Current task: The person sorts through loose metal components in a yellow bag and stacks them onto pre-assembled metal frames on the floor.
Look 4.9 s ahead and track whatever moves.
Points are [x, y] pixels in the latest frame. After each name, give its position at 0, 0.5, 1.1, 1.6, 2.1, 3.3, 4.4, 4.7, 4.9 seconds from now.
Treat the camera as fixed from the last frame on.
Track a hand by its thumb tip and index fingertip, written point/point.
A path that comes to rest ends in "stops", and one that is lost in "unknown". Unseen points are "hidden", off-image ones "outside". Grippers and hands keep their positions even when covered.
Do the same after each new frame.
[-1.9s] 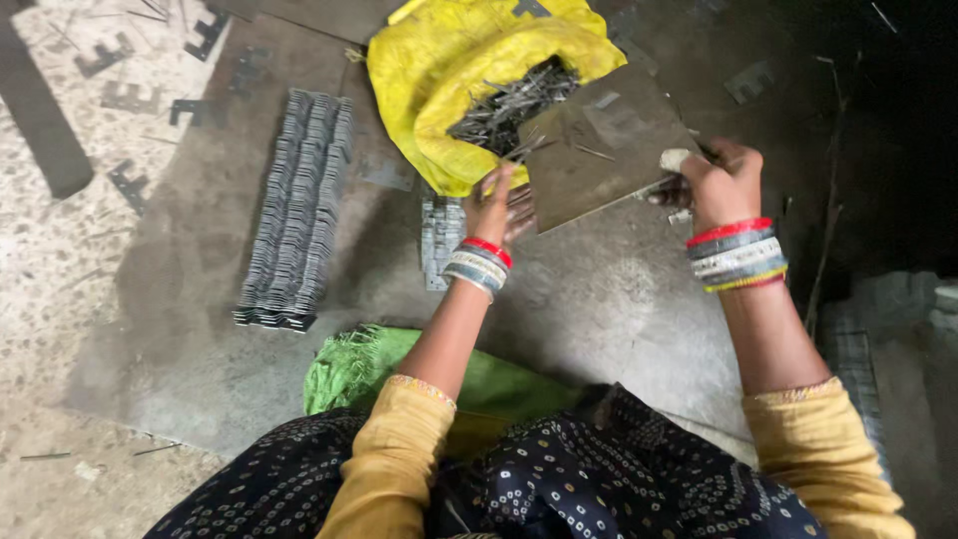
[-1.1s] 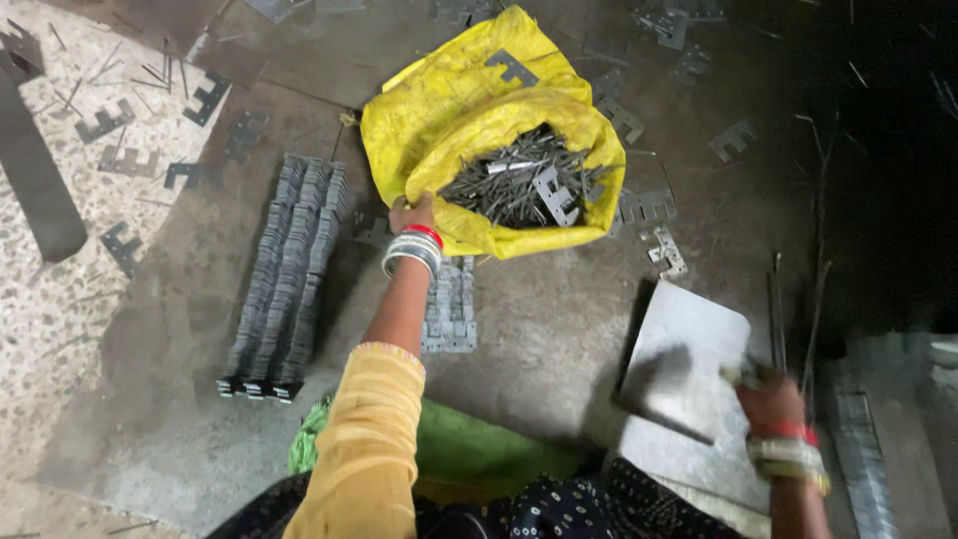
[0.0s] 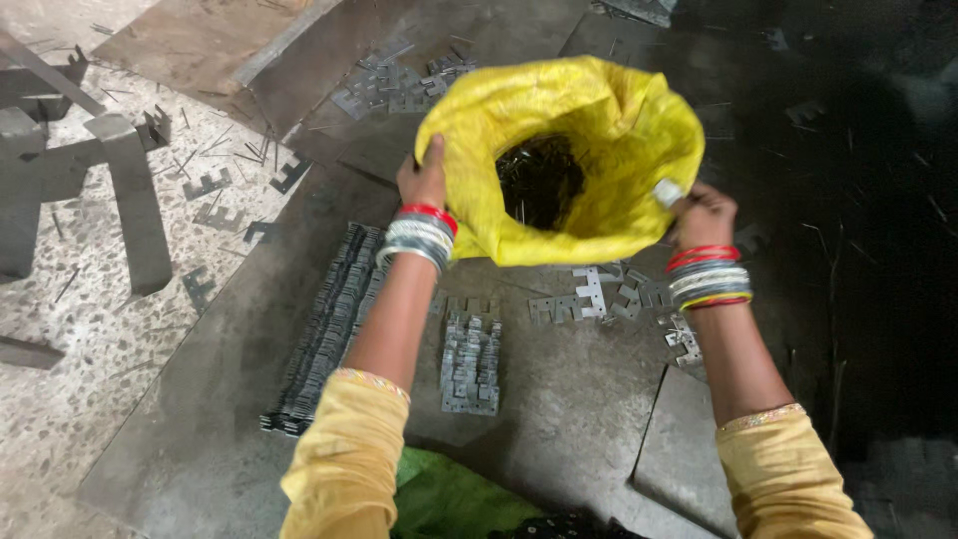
yellow woven bag: [557, 162] [552, 204] [624, 115] [554, 206] outside [259, 22] stops
long wire tongs: [816, 397] [816, 397] [816, 397] [816, 397] [816, 397] [816, 397] [881, 454] [875, 436] [859, 423]
left hand: [442, 130]/[430, 139] [468, 228]/[451, 215] [437, 81]/[465, 75] [350, 8]/[371, 20] outside [396, 135]/[402, 139] [438, 355]/[450, 345] [429, 360]/[440, 350] [424, 367]/[435, 357]
right hand: [664, 185]/[663, 182] [629, 204]/[655, 195] outside outside outside [762, 538]/[762, 519] outside outside outside

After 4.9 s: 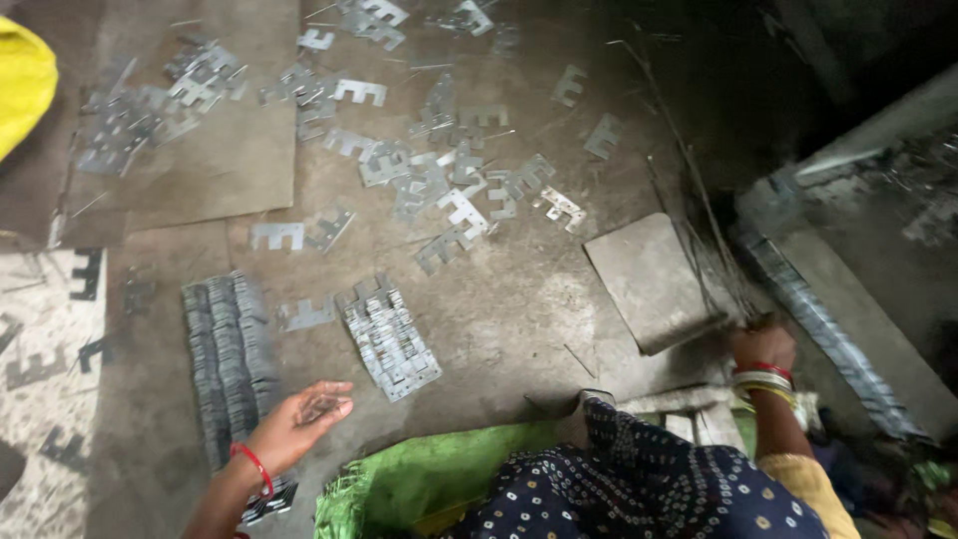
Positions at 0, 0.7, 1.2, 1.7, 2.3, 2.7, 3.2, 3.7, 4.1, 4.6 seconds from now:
long wire tongs: [704, 247] [680, 216] [601, 118] [504, 178] [367, 20] [478, 213] [316, 50] [402, 168] [255, 58] [211, 92]
heap of loose E-shaped metal plates: [442, 180] [442, 180] [442, 180] [428, 178] [426, 191] [421, 188] [387, 174] [366, 179] [322, 210] [322, 210]
left hand: [344, 413]/[351, 394] [360, 432]/[362, 419] [368, 429]/[370, 422] [332, 406]/[299, 350] [302, 367]/[296, 335] [313, 350]/[300, 328] [324, 345]/[312, 323] [326, 339]/[312, 319] [324, 342]/[310, 318] [318, 348]/[306, 317]
right hand: [735, 322]/[756, 314] [707, 284]/[707, 265] [608, 199]/[618, 181] [544, 267]/[548, 235] [404, 92]/[411, 89] [509, 262]/[514, 248] [339, 92]/[354, 83] [440, 194]/[437, 174] [315, 109]/[316, 94] [283, 130]/[281, 113]

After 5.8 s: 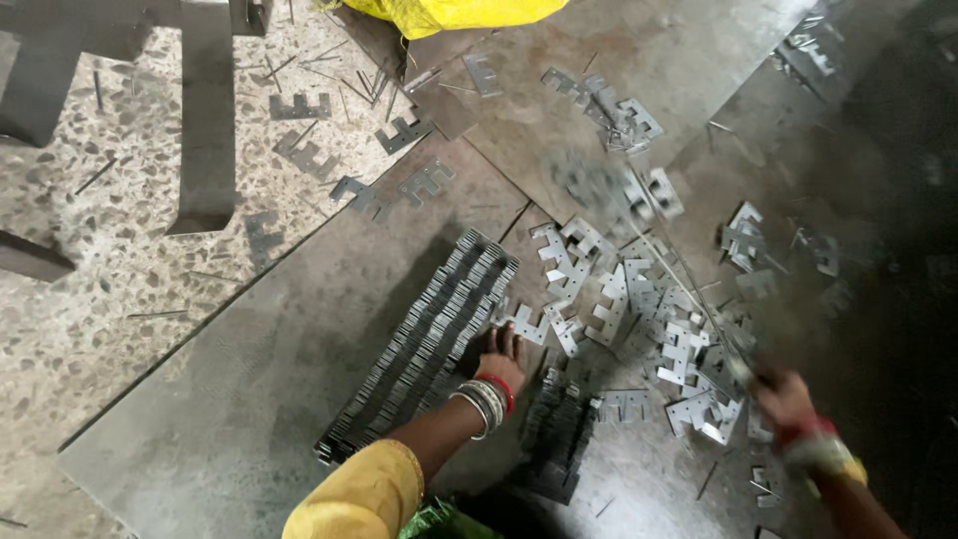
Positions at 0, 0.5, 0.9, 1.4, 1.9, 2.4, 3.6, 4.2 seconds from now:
long wire tongs: [689, 292] [589, 158] [583, 167] [704, 165] [706, 282] [633, 163] [677, 350] [744, 457]
heap of loose E-shaped metal plates: [647, 307] [631, 323] [631, 323] [631, 323] [653, 311] [629, 308] [697, 368] [694, 365]
left hand: [508, 364]/[515, 337] [505, 370]/[513, 350] [514, 367]/[520, 339] [509, 367]/[519, 340] [506, 365]/[514, 338] [505, 372]/[513, 342] outside/[478, 538] outside/[435, 531]
right hand: [743, 373]/[741, 347] [638, 245]/[652, 229] [621, 238]/[627, 223] [731, 252]/[730, 245] [745, 357]/[747, 344] [661, 248]/[663, 237] [726, 443]/[742, 417] outside

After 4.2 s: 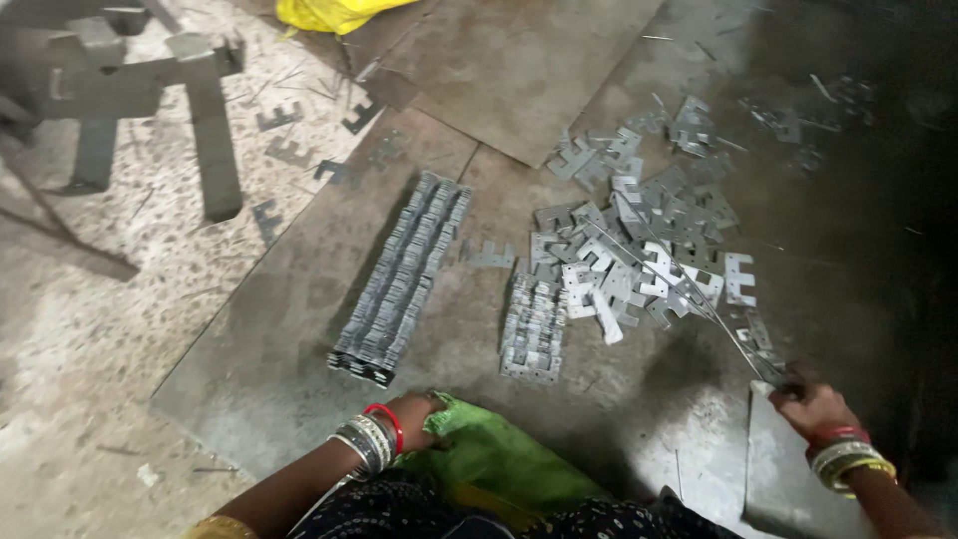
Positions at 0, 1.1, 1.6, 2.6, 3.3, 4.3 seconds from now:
long wire tongs: [711, 311] [667, 241] [659, 231] [649, 235] [670, 247] [866, 193]
left hand: [443, 446]/[444, 405] [441, 457]/[438, 422] [438, 455]/[436, 423] [437, 458]/[432, 423] [436, 459]/[433, 425] [457, 414]/[469, 390]
right hand: [759, 386]/[772, 383] [708, 289]/[719, 270] [687, 284]/[703, 269] [679, 285]/[694, 271] [702, 302]/[712, 280] [811, 249]/[833, 251]

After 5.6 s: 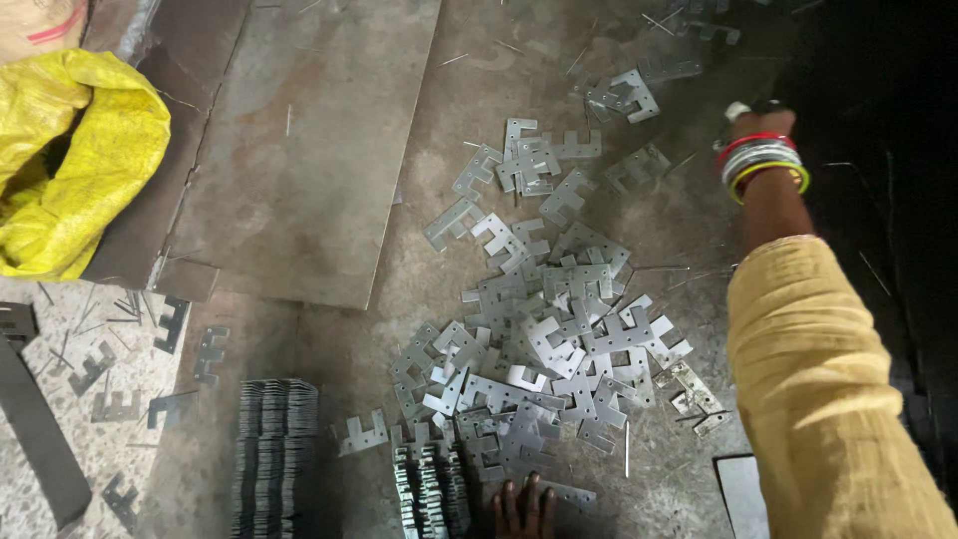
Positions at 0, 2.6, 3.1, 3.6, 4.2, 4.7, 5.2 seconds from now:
long wire tongs: [748, 67] [554, 198] [623, 388] [593, 204] [667, 420] [665, 407] [613, 324]
heap of loose E-shaped metal plates: [542, 337] [495, 391] outside stops
right hand: [736, 115]/[755, 106] [580, 294]/[587, 270] [674, 484]/[681, 447] [630, 296]/[640, 274] [696, 537]/[713, 494] [692, 512]/[705, 463] [637, 462]/[653, 426]

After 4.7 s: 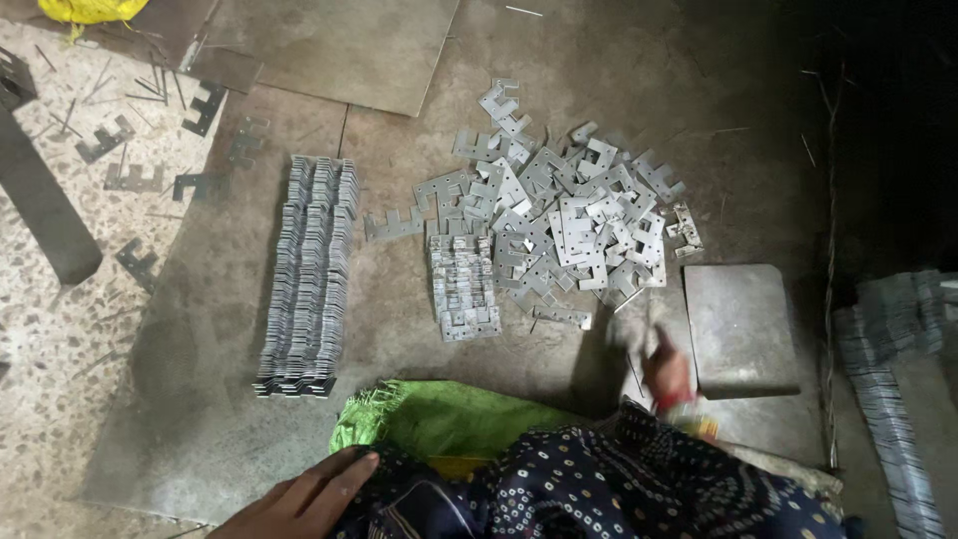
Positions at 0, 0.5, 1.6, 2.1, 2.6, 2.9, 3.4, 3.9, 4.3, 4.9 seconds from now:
long wire tongs: [636, 277] [621, 196] [690, 331] [793, 315] [807, 277] stops
stained E-shaped metal plate: [684, 231] [684, 231] [684, 231] [684, 231] [684, 231] [684, 231] [703, 208] [579, 291] [545, 302] [522, 293]
left hand: [355, 535]/[371, 457] [362, 529]/[389, 448] [407, 520]/[419, 426] [429, 493]/[440, 414] [506, 409]/[516, 359] [527, 399]/[534, 354] [605, 341]/[607, 327] [561, 286]/[578, 287] [546, 303]/[552, 304] [499, 283]/[532, 285]
right hand: [648, 343]/[661, 313] [626, 290]/[642, 267] [677, 406]/[706, 390] [763, 397]/[790, 379] [640, 389]/[632, 381] [740, 283]/[749, 270] [717, 238]/[716, 225] [630, 297]/[619, 278] [590, 257]/[609, 244] [580, 273]/[590, 257]

